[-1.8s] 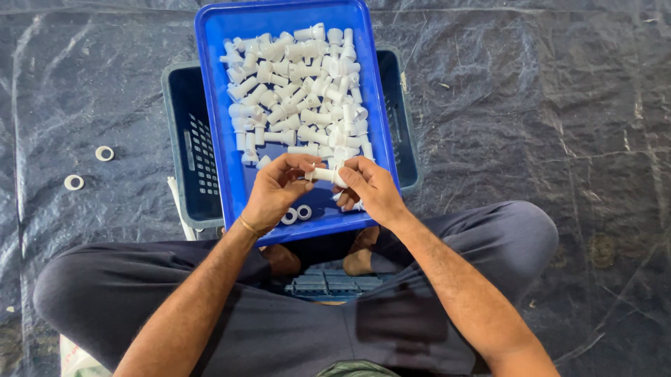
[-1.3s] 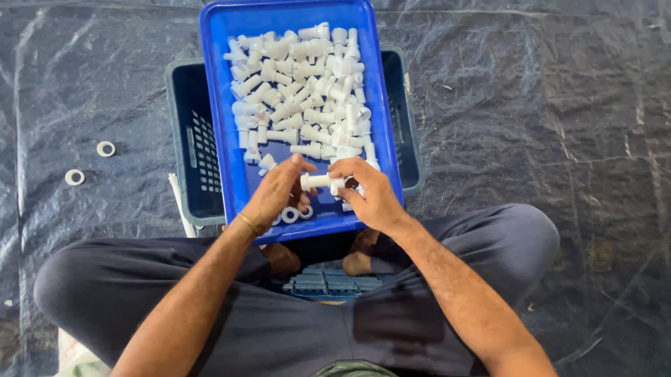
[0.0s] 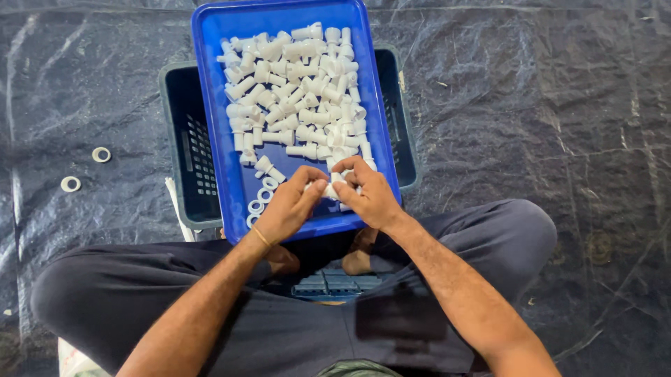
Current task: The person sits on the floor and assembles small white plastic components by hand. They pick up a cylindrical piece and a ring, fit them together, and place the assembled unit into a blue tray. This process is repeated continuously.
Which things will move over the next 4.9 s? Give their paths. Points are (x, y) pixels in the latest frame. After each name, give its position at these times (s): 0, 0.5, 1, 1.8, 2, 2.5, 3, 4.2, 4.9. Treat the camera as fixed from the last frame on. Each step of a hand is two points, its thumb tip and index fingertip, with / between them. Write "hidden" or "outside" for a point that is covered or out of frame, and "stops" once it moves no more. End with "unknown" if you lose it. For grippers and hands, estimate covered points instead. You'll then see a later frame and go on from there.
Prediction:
white plastic tap body: (329, 191) (329, 194) (325, 193) (321, 192) (327, 193) (322, 195) (316, 192) (329, 203) (321, 199)
left hand: (321, 181)/(324, 179) (321, 183)/(321, 185) (316, 175)/(320, 184) (308, 172)/(319, 184) (313, 176)/(321, 180) (313, 176)/(320, 190) (304, 172)/(311, 185) (318, 185)/(312, 193) (307, 179)/(311, 197)
right hand: (337, 189)/(337, 169) (336, 191)/(337, 172) (332, 192)/(337, 170) (334, 194)/(334, 172) (334, 200)/(326, 177) (330, 201)/(323, 185) (335, 200)/(315, 180) (326, 190)/(337, 195) (325, 211)/(309, 196)

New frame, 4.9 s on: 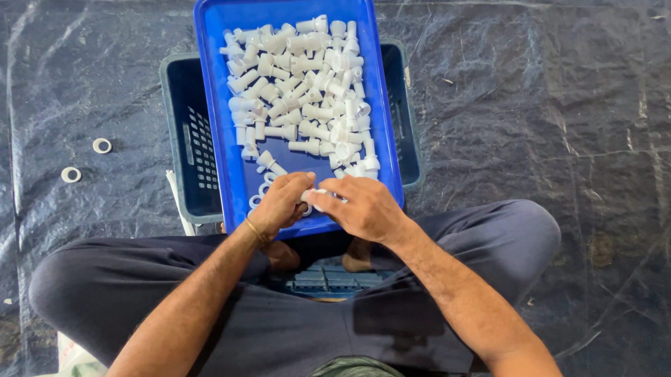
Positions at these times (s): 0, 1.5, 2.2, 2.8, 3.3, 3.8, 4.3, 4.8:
white plastic tap body: (269, 162) (336, 184) (342, 174) (332, 177) (327, 179) (320, 186) (329, 178) (330, 176)
white plastic ring: hidden hidden hidden (313, 175) (309, 178) (306, 189) (309, 175) (311, 179)
left hand: (309, 176)/(313, 193) (324, 183)/(325, 176) (296, 185)/(297, 175) (311, 168)/(317, 166) (305, 163)/(319, 177) (305, 165)/(314, 190) (321, 181)/(324, 170) (311, 166)/(318, 172)
right hand: (327, 208)/(310, 193) (326, 198)/(325, 161) (341, 185)/(340, 163) (331, 191)/(333, 170) (330, 192)/(326, 168) (334, 194)/(318, 179) (339, 174)/(339, 162) (338, 181)/(336, 162)

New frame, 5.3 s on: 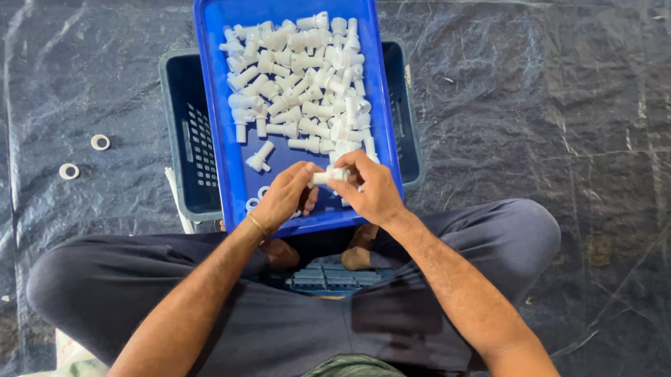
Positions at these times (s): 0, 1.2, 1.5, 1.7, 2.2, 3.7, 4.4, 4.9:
white plastic tap body: (259, 158) (259, 158) (259, 158) (259, 158) (259, 158) (259, 158) (284, 156) (343, 157)
left hand: (313, 165)/(322, 178) (311, 167)/(321, 180) (310, 167)/(320, 180) (311, 166)/(322, 181) (315, 168)/(321, 182) (330, 193)/(320, 165) (289, 168)/(294, 159) (296, 200)/(303, 189)
right hand: (336, 182)/(340, 166) (335, 188)/(335, 164) (334, 190)/(335, 166) (336, 189)/(334, 165) (332, 190)/(338, 165) (348, 169)/(346, 165) (365, 152)/(372, 130) (342, 176)/(344, 151)

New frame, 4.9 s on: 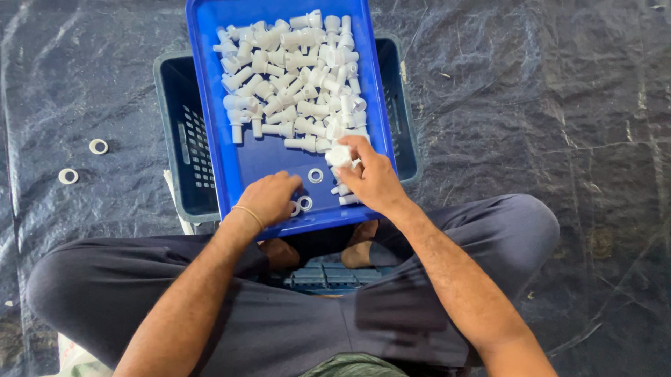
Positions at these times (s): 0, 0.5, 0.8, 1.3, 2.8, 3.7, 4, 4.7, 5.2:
white plastic tap body: (340, 156) (340, 166) (326, 179) (328, 168) (325, 167) (326, 170) (323, 169) (318, 180) (321, 185)
white plastic ring: hidden (304, 188) (306, 182) (308, 168) (306, 167) (309, 170) (305, 168) (301, 185) hidden
left hand: (294, 199)/(301, 189) (305, 180)/(303, 173) (306, 169)/(307, 168) (303, 165)/(313, 159) (306, 174)/(306, 161) (307, 164)/(316, 159) (291, 158)/(301, 155) (306, 162)/(318, 171) (311, 168)/(321, 172)
right hand: (340, 174)/(341, 149) (336, 178)/(335, 157) (327, 190)/(327, 171) (332, 182)/(331, 159) (333, 175)/(335, 162) (332, 180)/(334, 158) (331, 184)/(332, 160) (328, 187)/(329, 168) (327, 193)/(328, 173)

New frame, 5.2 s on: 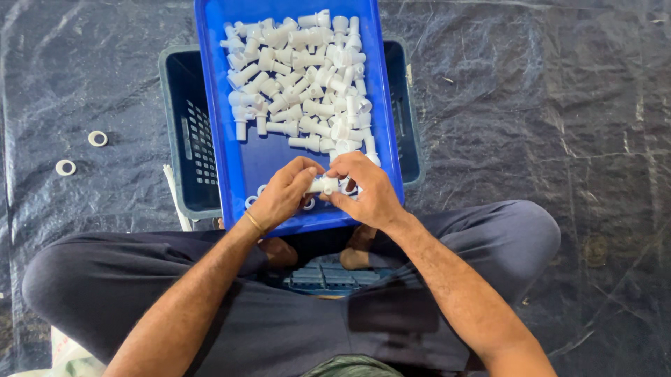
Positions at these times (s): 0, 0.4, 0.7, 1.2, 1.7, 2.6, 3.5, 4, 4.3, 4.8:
white plastic tap body: (324, 185) (328, 196) (320, 194) (315, 197) (328, 200) (371, 130) hidden hidden hidden hidden
white plastic tap body: hidden hidden hidden hidden hidden hidden (347, 146) (346, 150) (333, 160) (326, 163)
white plastic ring: hidden hidden hidden hidden hidden hidden hidden (312, 185) (313, 160) (306, 160)
left hand: (314, 168)/(323, 172) (312, 177)/(319, 167) (305, 171)/(315, 166) (307, 176)/(322, 175) (312, 181)/(316, 167) (302, 158)/(290, 129) (302, 201)/(293, 183) (317, 188)/(316, 177) (309, 153)/(316, 150) (304, 151)/(310, 159)
right hand: (329, 194)/(331, 174) (333, 178)/(327, 181) (332, 190)/(327, 188) (324, 204)/(323, 183) (330, 185)/(330, 189) (388, 135)/(383, 138) (345, 162)/(346, 153) (344, 159)/(353, 137) (345, 173)/(341, 149) (339, 177)/(335, 157)

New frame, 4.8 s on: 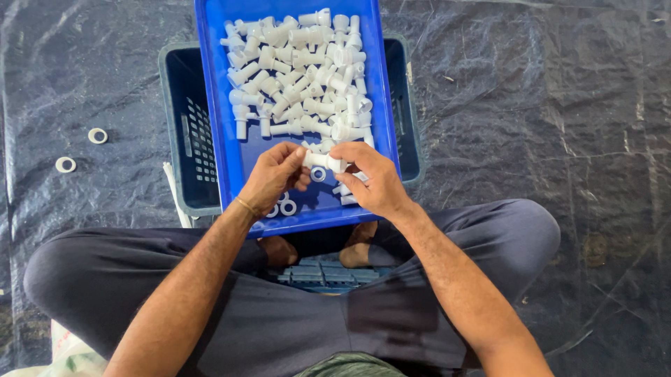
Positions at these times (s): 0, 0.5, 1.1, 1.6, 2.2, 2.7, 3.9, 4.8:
left hand: (304, 149)/(310, 157) (305, 147)/(312, 153) (309, 169)/(305, 155) (305, 153)/(312, 150) (306, 159)/(314, 140) (313, 163)/(322, 161) (311, 161)/(323, 166) (319, 178)/(323, 164)
right hand: (339, 176)/(335, 155) (341, 175)/(337, 154) (348, 154)/(343, 146) (341, 169)/(339, 151) (343, 168)/(341, 149) (330, 181)/(337, 149) (338, 183)/(347, 155) (333, 175)/(337, 163)

